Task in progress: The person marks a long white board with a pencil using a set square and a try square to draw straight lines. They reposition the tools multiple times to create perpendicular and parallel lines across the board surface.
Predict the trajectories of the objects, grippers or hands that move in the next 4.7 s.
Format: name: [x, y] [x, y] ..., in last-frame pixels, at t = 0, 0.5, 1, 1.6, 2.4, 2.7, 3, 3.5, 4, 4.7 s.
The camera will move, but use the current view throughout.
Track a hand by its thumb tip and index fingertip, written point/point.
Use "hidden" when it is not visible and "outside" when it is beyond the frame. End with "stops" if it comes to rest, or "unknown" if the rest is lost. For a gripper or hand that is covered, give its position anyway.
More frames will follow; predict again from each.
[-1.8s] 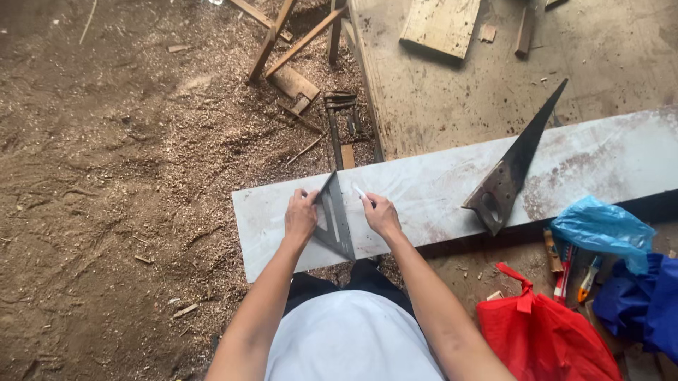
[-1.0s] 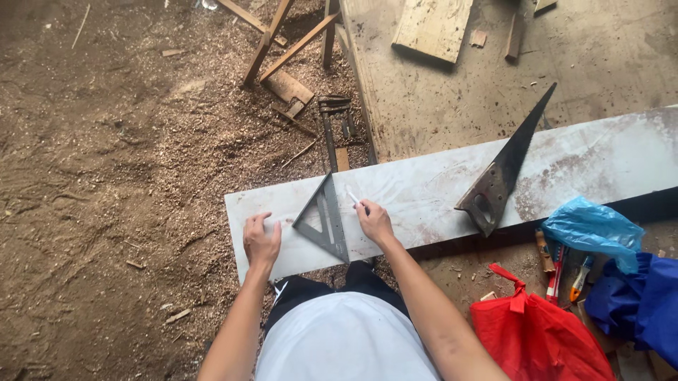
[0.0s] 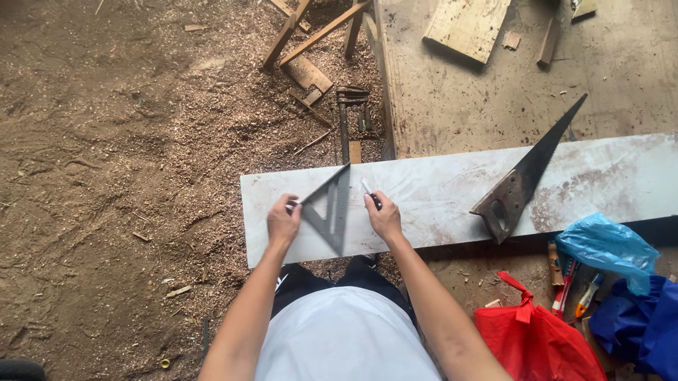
grey metal set square: [328, 210] [309, 200] [295, 188] [290, 182] [291, 180] [289, 176] [291, 166] stops
black marker pen: [376, 201] [371, 200] [363, 204] [361, 176] [328, 165] [327, 162] [327, 156] [329, 153] [334, 156] [338, 158]
white pen cap: [368, 188] [362, 190] [355, 195] [337, 210] stops
left hand: [298, 207]/[297, 201] [295, 222]/[280, 212] [270, 196]/[248, 185] [267, 186]/[253, 171] [258, 190]/[250, 184] [254, 186]/[247, 177] [249, 181]/[251, 175] stops
right hand: [367, 196]/[368, 199] [364, 194]/[363, 194] [355, 202]/[361, 203] [347, 182]/[357, 178] [319, 175]/[323, 164] [320, 172]/[325, 167] [319, 165]/[325, 160] [321, 162]/[324, 158] [329, 168]/[321, 155] [331, 166]/[327, 163]

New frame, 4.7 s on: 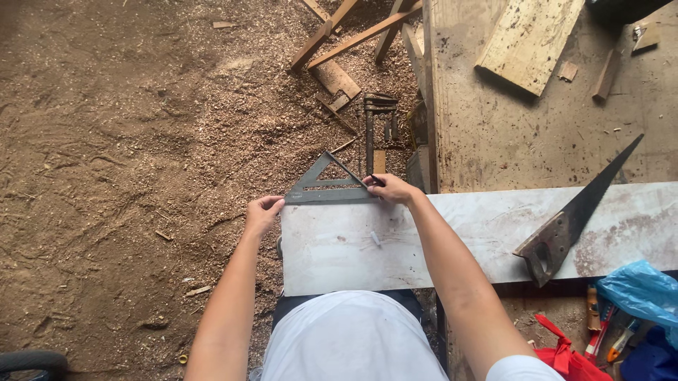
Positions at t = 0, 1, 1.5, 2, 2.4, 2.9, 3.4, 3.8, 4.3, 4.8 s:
grey metal set square: [328, 185] [326, 182] [328, 181] [329, 182] [329, 182] [329, 182] [330, 182] [329, 181] [317, 182] [313, 182]
left hand: [283, 201]/[284, 198] [279, 203]/[282, 198] [280, 206]/[282, 196] [283, 203]/[282, 197] [284, 201]/[283, 199] [284, 200]/[283, 198] [283, 201]/[282, 198] [296, 194]/[282, 181] [358, 204]/[352, 156] [357, 204]/[360, 179]

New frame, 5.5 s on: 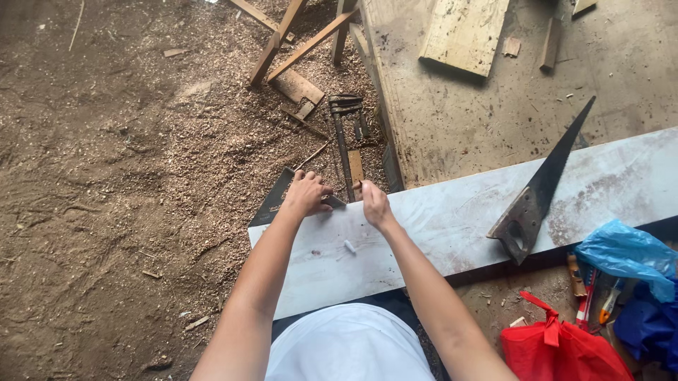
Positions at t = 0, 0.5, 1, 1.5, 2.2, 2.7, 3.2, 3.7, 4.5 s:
grey metal set square: [284, 199] [283, 198] [282, 197] [282, 198] [282, 198] [283, 198] [299, 192] [304, 191] [330, 236]
black marker pen: [358, 186] [351, 217] [350, 214] [351, 214] [351, 215] [352, 215] [365, 225] [359, 232] [388, 226]
left hand: [330, 213]/[330, 193] [329, 211]/[326, 193] [329, 211]/[327, 191] [328, 211]/[327, 190] [328, 212]/[329, 191] [327, 212]/[329, 191] [323, 200]/[314, 193] [304, 184]/[302, 187] [329, 197]/[324, 207]
right hand: [366, 182]/[356, 186] [347, 216]/[352, 213] [347, 213]/[352, 212] [346, 213]/[351, 211] [346, 212]/[350, 212] [345, 212]/[350, 211] [358, 223]/[359, 218] [351, 238]/[360, 240] [379, 230]/[387, 231]

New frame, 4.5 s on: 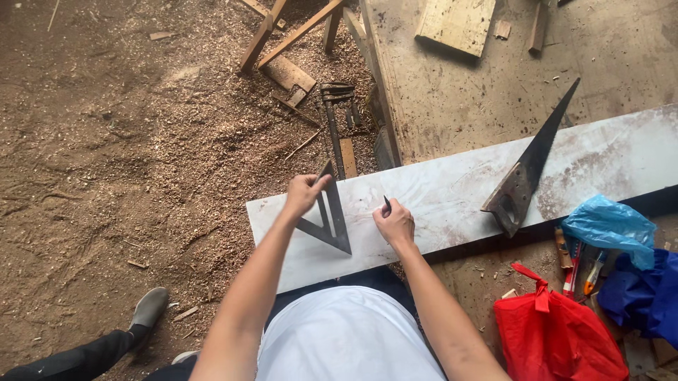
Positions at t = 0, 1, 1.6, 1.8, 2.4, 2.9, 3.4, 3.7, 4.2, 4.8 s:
grey metal set square: [329, 215] [335, 220] [335, 217] [330, 218] [325, 210] [322, 221] [318, 220] [313, 234] [321, 230] [330, 218]
black marker pen: [387, 205] [413, 205] [421, 205] [421, 204] [423, 203] [423, 202] [425, 203] [424, 202] [422, 202] [404, 200]
left hand: [329, 176]/[323, 187] [333, 208]/[325, 189] [332, 205]/[323, 182] [315, 206]/[305, 192] [304, 211]/[295, 196] [321, 241]/[297, 220] [304, 229]/[277, 226] [290, 220]/[284, 212] [298, 221]/[291, 223] [327, 209]/[315, 188]
right hand: [378, 209]/[385, 210] [402, 206]/[410, 208] [407, 207]/[416, 209] [408, 206]/[417, 208] [408, 206]/[417, 208] [409, 205]/[418, 208] [410, 205]/[418, 207] [410, 205]/[418, 207] [409, 206]/[418, 208] [403, 201]/[404, 185]

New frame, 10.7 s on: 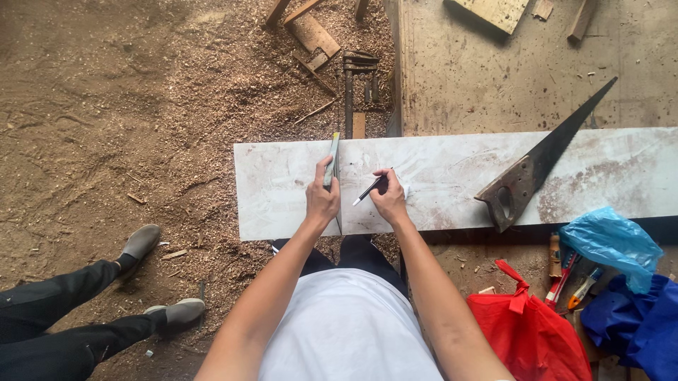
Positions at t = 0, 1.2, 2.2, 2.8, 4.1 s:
black marker pen: [371, 187] [367, 184] [365, 163] [357, 167] [368, 155]
right hand: [375, 188]/[378, 175] [367, 188]/[378, 176] [356, 154]/[358, 149] [349, 158]/[349, 146] [361, 145]/[354, 143]

